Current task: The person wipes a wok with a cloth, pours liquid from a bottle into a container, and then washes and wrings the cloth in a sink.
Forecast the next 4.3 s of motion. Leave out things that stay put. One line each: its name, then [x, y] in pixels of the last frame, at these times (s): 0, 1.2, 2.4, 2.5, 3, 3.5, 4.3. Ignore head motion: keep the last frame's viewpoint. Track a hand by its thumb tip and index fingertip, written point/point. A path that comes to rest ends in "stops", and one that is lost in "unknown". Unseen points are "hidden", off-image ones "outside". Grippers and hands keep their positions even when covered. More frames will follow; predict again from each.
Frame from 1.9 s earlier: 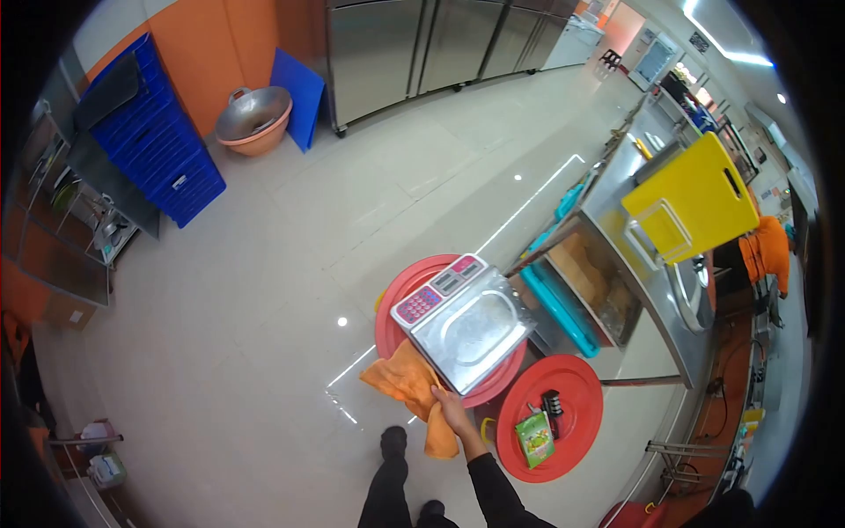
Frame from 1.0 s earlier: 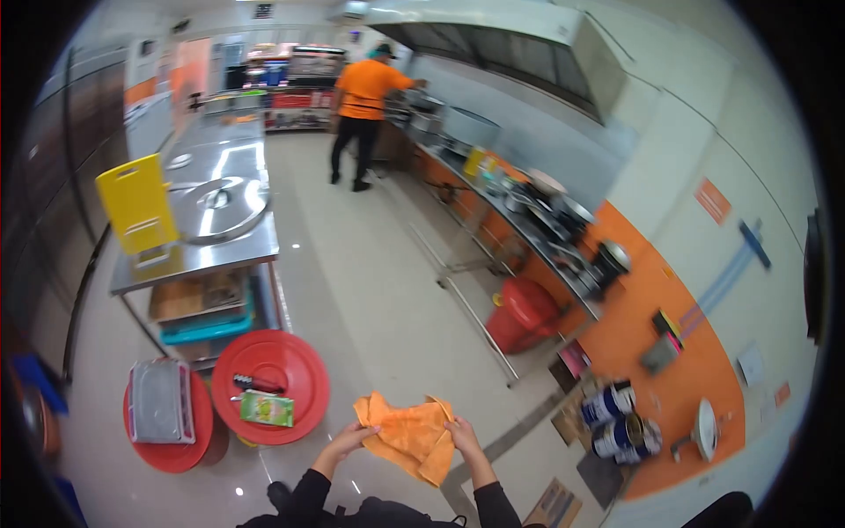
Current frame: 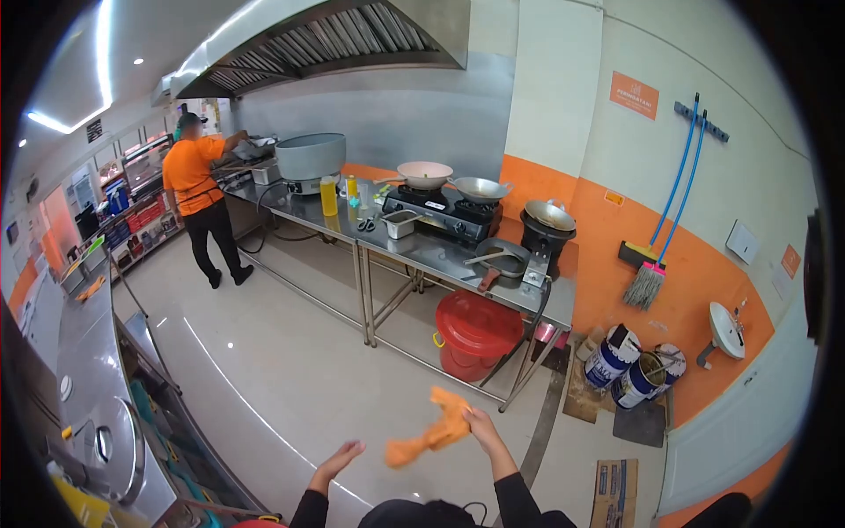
orange cloth: [436, 429] [316, 253] [298, 229] [299, 224] [315, 221] [324, 225] [339, 229]
left hand: [361, 446]/[357, 443] [281, 259]/[293, 249] [274, 234]/[275, 238] [284, 225]/[285, 229] [308, 224]/[311, 227] [317, 219]/[319, 219] [336, 228]/[339, 232]
right hand: [465, 410]/[458, 408] [342, 238]/[339, 240] [314, 221]/[317, 213] [315, 218]/[317, 209] [316, 226]/[313, 221] [329, 220]/[329, 223] [379, 218]/[381, 222]

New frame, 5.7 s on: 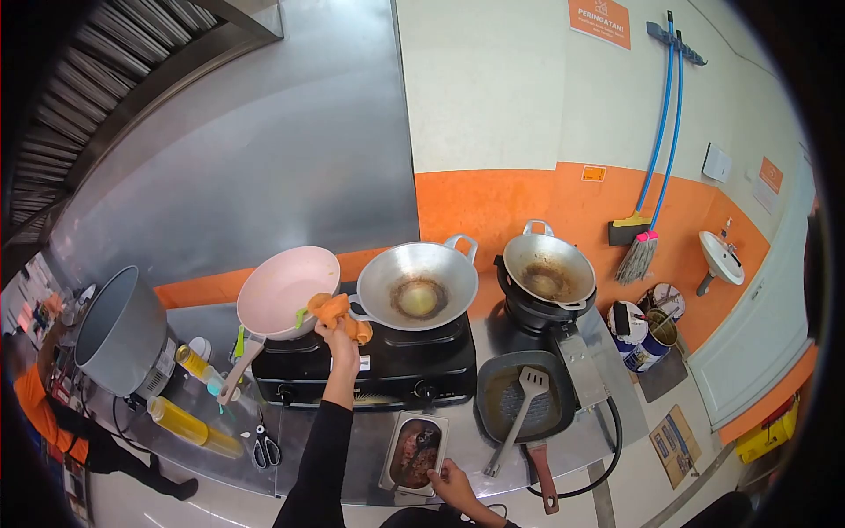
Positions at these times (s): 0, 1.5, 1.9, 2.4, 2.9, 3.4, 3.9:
orange cloth: [337, 315] [356, 309] [348, 317] [316, 391] [308, 479] outside outside
silver two-handled wok: [417, 285] [420, 286] [418, 293] [395, 347] [372, 420] [342, 491] [351, 496]
small black ladle: [311, 449] [311, 449] [415, 457] [445, 461] [464, 473] [476, 464] [488, 452]
left hand: [338, 319]/[327, 314] [366, 306]/[366, 308] [355, 314]/[357, 313] [327, 393]/[326, 384] [320, 480]/[317, 468] outside/[308, 525] outside
right hand: [430, 472]/[438, 472] [438, 473]/[462, 464] [406, 501]/[427, 484] [473, 487]/[473, 477] [488, 497]/[483, 486] [513, 508]/[503, 507] [541, 494]/[529, 496]

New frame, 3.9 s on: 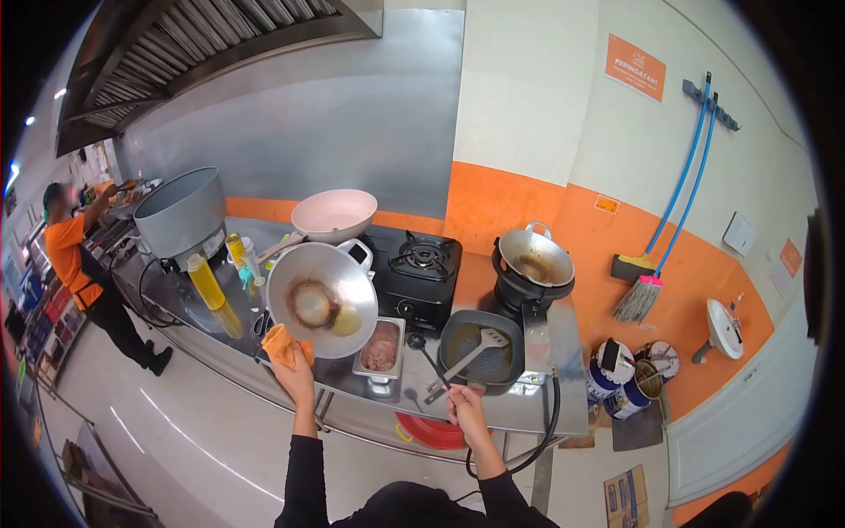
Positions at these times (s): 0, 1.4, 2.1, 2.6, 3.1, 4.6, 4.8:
orange cloth: [284, 347] [283, 335] [182, 430] outside outside [332, 245] [359, 228]
silver two-handled wok: [321, 300] [332, 305] [237, 365] [164, 482] [155, 491] [405, 243] [421, 233]
small black ladle: [432, 363] [447, 368] [433, 392] [402, 374] [382, 362] [389, 345] [386, 349]
left hand: [294, 345]/[281, 340] [291, 337]/[277, 336] [192, 422]/[192, 414] outside outside/[158, 526] [338, 250]/[339, 249] [367, 232]/[366, 231]
right hand: [454, 390]/[444, 389] [473, 395]/[464, 393] [462, 426]/[452, 426] [424, 403]/[418, 402] [388, 366]/[393, 365] [403, 360]/[402, 355] [406, 361]/[403, 357]

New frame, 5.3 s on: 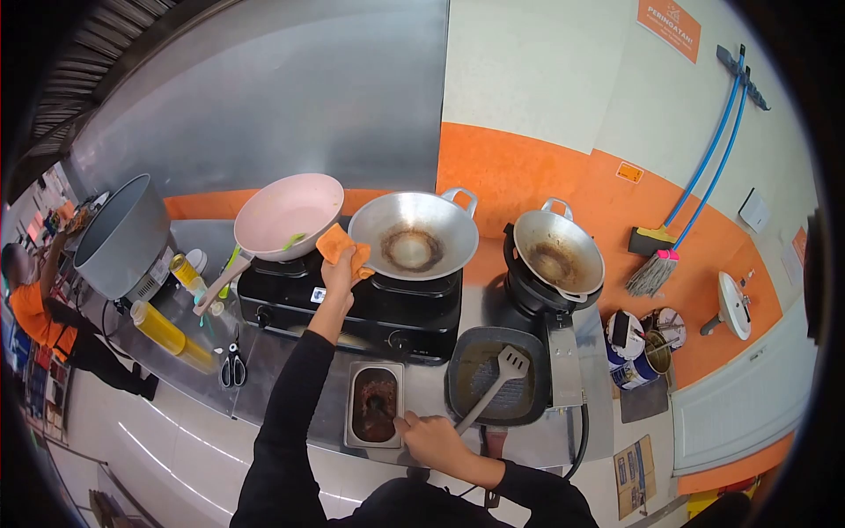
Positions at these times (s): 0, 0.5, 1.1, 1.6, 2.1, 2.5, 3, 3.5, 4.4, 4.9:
orange cloth: [342, 249] [344, 245] [342, 244] [342, 247] [327, 261] [316, 340] [313, 349] stops
small black ladle: [385, 412] [386, 409] [387, 427] [384, 411] [385, 411] [380, 410] [348, 411] hidden hidden hidden
teal bottle cap with strap: [201, 302] [201, 302] [201, 302] [201, 302] [201, 302] [201, 302] [201, 302] [200, 300] [223, 373] [159, 336]
left hand: [354, 246]/[351, 244] [343, 239]/[350, 241] [335, 241]/[343, 239] [331, 251]/[342, 248] [314, 267]/[325, 263] [315, 343]/[308, 336] [212, 383]/[210, 373] [135, 367]/[134, 360] [181, 373]/[191, 361] [120, 337]/[115, 314]
right hand: [410, 435]/[407, 429] [413, 431]/[410, 426] [411, 443]/[409, 438] [406, 438]/[400, 426] [412, 437]/[406, 422] [399, 436]/[393, 422] [377, 437]/[385, 409] [186, 326]/[196, 325] [191, 369]/[191, 373] [133, 350]/[134, 352]

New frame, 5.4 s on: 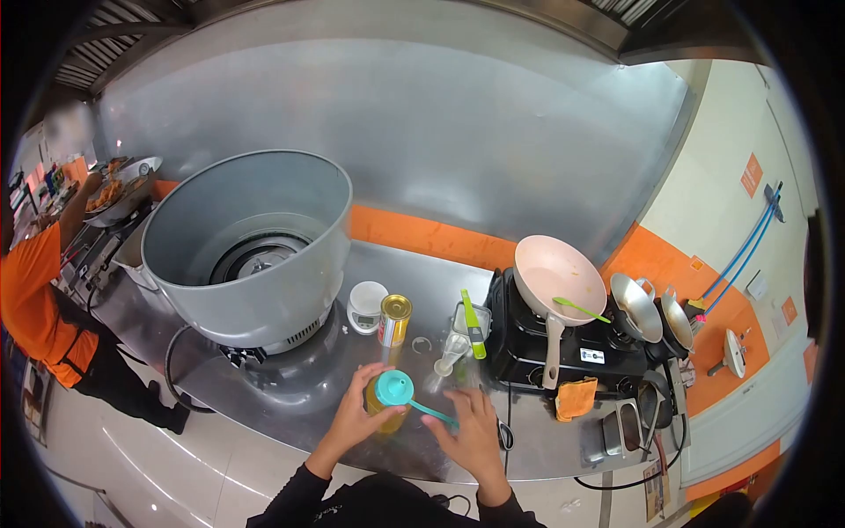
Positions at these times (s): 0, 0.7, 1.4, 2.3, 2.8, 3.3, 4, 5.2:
teal bottle cap with strap: [395, 388] [390, 390] [385, 391] [388, 394] [390, 390] [394, 383] [396, 392] [468, 385]
left hand: [403, 409]/[381, 365] [400, 418]/[377, 373] [397, 418]/[379, 375] [400, 418]/[383, 372] [406, 416]/[391, 373] [408, 398]/[389, 376] [418, 415]/[390, 377] [444, 410]/[424, 374]
right hand: [434, 418]/[450, 395] [382, 401]/[383, 376] [368, 406]/[388, 373] [376, 408]/[379, 375] [375, 389]/[391, 374] [384, 375]/[409, 377] [404, 409]/[393, 378] [402, 390]/[402, 378]

